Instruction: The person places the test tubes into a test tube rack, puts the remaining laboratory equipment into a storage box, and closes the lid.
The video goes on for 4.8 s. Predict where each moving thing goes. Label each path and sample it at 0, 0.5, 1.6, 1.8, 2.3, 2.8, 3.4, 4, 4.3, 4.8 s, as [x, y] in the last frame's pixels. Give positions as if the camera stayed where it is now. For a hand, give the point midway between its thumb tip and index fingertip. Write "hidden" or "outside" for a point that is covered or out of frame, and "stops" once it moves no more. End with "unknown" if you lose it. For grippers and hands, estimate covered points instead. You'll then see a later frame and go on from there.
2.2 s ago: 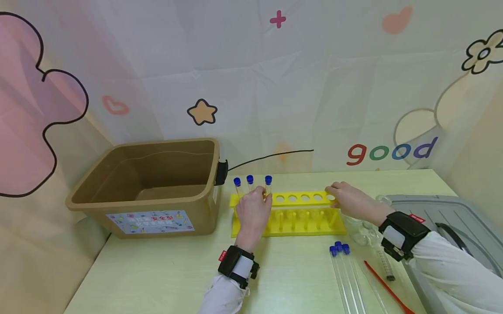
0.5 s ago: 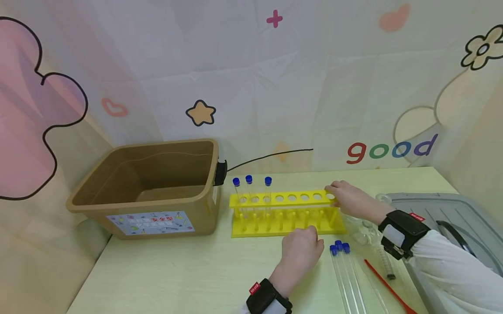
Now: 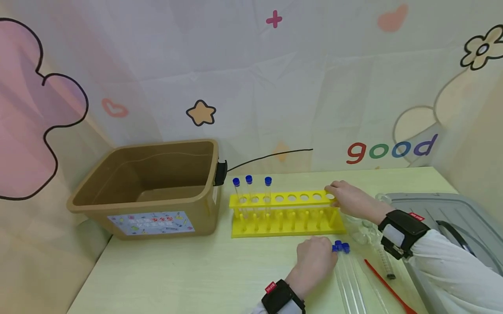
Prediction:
clear test tube with blue cap: [340, 282] [342, 286] [328, 285] [321, 284] [314, 281] [304, 274] [295, 255] [286, 223] [284, 203] [283, 193]
left hand: [328, 249] [331, 256] [319, 253] [317, 253] [312, 251] [304, 246] [294, 231] [285, 202] [283, 187] [283, 174]

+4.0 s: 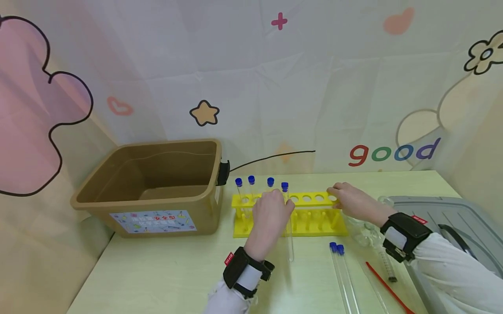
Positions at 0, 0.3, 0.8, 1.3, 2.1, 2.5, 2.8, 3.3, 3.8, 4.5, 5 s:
clear test tube with blue cap: [288, 223] [286, 204] [285, 193] [281, 183] [282, 188] [281, 195] [281, 197] [280, 199] [280, 202] stops
left hand: [287, 203] [285, 188] [286, 175] [284, 169] [285, 172] [283, 180] [282, 183] [281, 187] [277, 188] [290, 170] [319, 217]

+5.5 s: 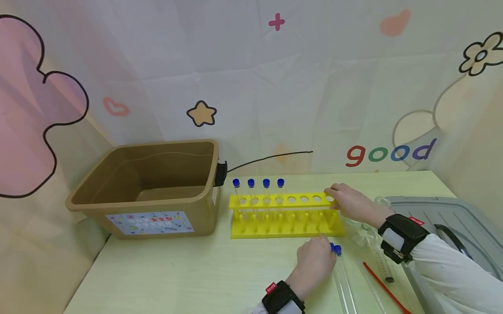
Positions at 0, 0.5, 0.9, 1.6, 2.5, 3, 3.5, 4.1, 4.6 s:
clear test tube with blue cap: [339, 281] [339, 283] [335, 285] [315, 281] [311, 251] [300, 209] [297, 194] [292, 186] [292, 189]
left hand: [327, 246] [328, 249] [328, 253] [314, 251] [311, 227] [300, 189] [297, 177] stops

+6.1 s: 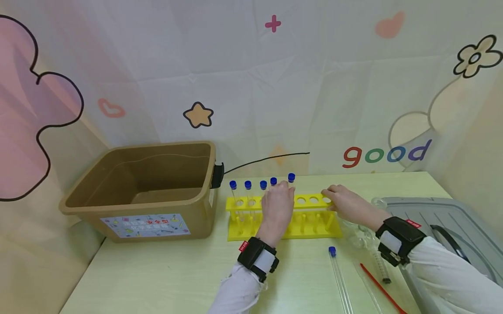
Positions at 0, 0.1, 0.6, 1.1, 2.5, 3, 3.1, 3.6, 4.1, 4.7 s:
clear test tube with blue cap: [341, 284] [341, 284] [341, 284] [341, 284] [338, 288] [323, 288] [323, 288] [317, 282] [308, 247] [308, 210]
left hand: [293, 187] [293, 187] [292, 190] [292, 195] [331, 259] [323, 254] [323, 254] [318, 250] [309, 223] [309, 190]

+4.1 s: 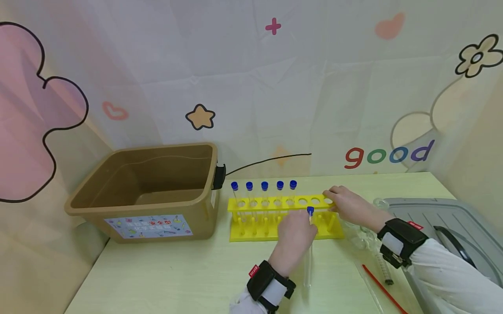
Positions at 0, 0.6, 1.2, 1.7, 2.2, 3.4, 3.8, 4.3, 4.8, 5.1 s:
clear test tube with blue cap: [310, 248] [309, 211] [307, 193] [304, 193] [305, 199] [304, 202] stops
left hand: [311, 224] [310, 191] [309, 174] [309, 177] [310, 182] [306, 187] [306, 189] [303, 196] [284, 208] [262, 210]

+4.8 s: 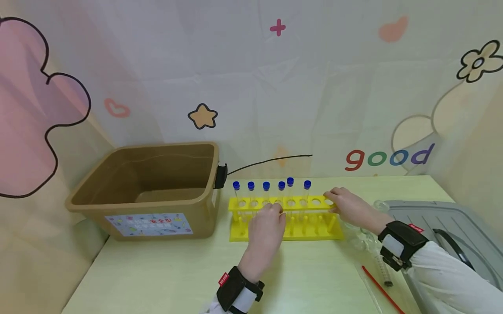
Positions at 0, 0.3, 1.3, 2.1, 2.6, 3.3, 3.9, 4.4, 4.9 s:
yellow test tube rack: [288, 219] [288, 219] [285, 219] [281, 212] [283, 213] [282, 207] [291, 201] [300, 198] [306, 197]
clear test tube with blue cap: [281, 201] [281, 201] [281, 201] [278, 202] [279, 202] [280, 197] [290, 190] [299, 188] [304, 186]
clear test tube with blue cap: [289, 203] [289, 203] [289, 203] [291, 200] [291, 200] [291, 190] [301, 178] [309, 173] [318, 170]
clear test tube with blue cap: [304, 206] [304, 206] [304, 206] [303, 198] [303, 192] [302, 187] [312, 178] [318, 172] [326, 170]
left hand: [286, 209] [263, 210] [248, 214] [248, 216] [248, 215] [252, 213] [260, 204] [244, 195] [206, 197]
right hand: [327, 203] [326, 203] [327, 202] [322, 193] [299, 205] [291, 199] [299, 190] [306, 187] unknown

